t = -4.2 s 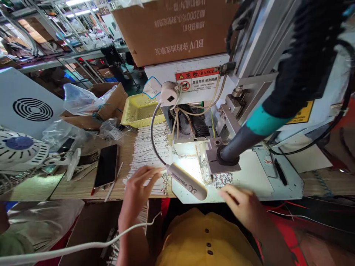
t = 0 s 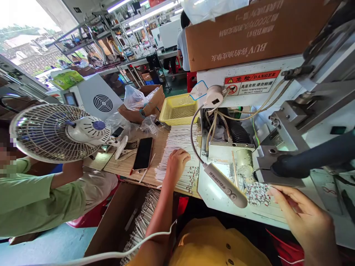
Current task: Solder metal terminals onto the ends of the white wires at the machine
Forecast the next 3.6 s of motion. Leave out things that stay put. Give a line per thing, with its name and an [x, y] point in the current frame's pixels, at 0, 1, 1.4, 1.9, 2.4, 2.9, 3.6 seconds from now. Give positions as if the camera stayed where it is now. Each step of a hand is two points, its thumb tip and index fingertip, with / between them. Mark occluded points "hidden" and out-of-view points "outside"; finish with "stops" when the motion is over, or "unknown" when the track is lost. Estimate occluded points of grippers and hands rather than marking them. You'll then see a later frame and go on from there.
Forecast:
white wire: hidden [226, 177] hidden hidden hidden [180, 167] [185, 158]
left hand: [187, 158]/[191, 158] [221, 176]/[228, 182] unknown
right hand: [272, 192]/[274, 189] [250, 183]/[250, 193] [244, 182]/[250, 194] [244, 182]/[251, 195] [243, 183]/[251, 195] [290, 188]/[293, 189] [287, 189]/[292, 189]

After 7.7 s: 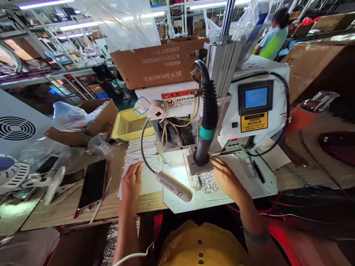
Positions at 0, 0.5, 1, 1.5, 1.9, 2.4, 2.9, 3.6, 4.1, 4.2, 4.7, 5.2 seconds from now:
white wire: hidden hidden hidden [136, 171] [150, 181] [171, 197] [187, 182] [186, 182] [185, 182] [185, 181] [148, 179] [148, 168]
pile of small metal terminals: [208, 182] [210, 182] [213, 181] [214, 178] [223, 173] [221, 176] stops
left hand: [140, 168]/[144, 163] [141, 168]/[144, 164] [140, 167]/[142, 162] [140, 169]/[144, 164] [166, 187]/[164, 198] [175, 191]/[176, 204] [188, 180]/[192, 183] [192, 180]/[193, 183] unknown
right hand: [217, 168]/[205, 168] [211, 183]/[204, 181] [222, 180]/[215, 179] [215, 180]/[207, 178] [204, 180]/[202, 183] [210, 177]/[206, 179] [203, 178]/[203, 184] [201, 179]/[206, 190] [201, 180]/[207, 190] [201, 179]/[206, 189] [231, 181]/[231, 183] [232, 183]/[234, 181]

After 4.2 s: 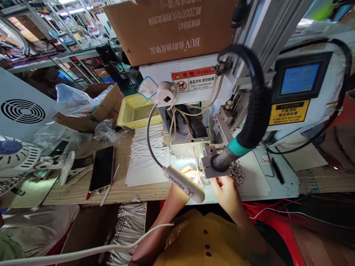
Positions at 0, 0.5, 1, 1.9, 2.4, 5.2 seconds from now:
white wire: [194, 176] [155, 170] [155, 158] hidden hidden hidden
white wire: hidden hidden hidden [165, 166] [195, 175] hidden
left hand: [202, 174]/[203, 178] [154, 177]/[159, 174] [155, 161]/[158, 158] [169, 171]/[177, 172] [201, 172]/[205, 177] [153, 181]/[154, 180]
right hand: [211, 175]/[216, 186] [246, 180]/[244, 181] [247, 182]/[249, 180] [222, 180]/[219, 182] [208, 173]/[214, 184] unknown

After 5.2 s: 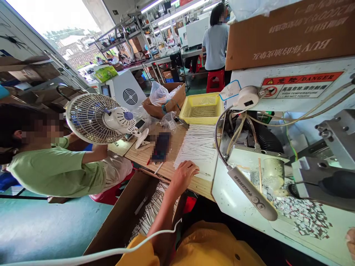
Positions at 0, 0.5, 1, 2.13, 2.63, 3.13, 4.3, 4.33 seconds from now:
white wire: hidden [201, 158] [191, 151] [247, 186] [247, 187] [248, 188] stops
left hand: [199, 172]/[199, 173] [204, 161]/[205, 161] [200, 151]/[203, 152] [253, 188]/[257, 198] unknown

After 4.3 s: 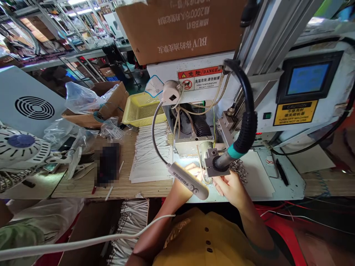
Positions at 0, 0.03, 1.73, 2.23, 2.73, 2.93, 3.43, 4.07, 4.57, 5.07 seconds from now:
white wire: hidden hidden hidden [146, 172] [151, 152] [146, 149] [185, 189] [197, 173] [197, 173] hidden
left hand: [202, 172]/[206, 183] [202, 172]/[206, 183] [130, 183]/[131, 183] [152, 171]/[153, 171] [157, 151]/[158, 153] [151, 150]/[154, 149] [190, 185]/[190, 194] [200, 172]/[207, 177] [203, 172]/[207, 174] unknown

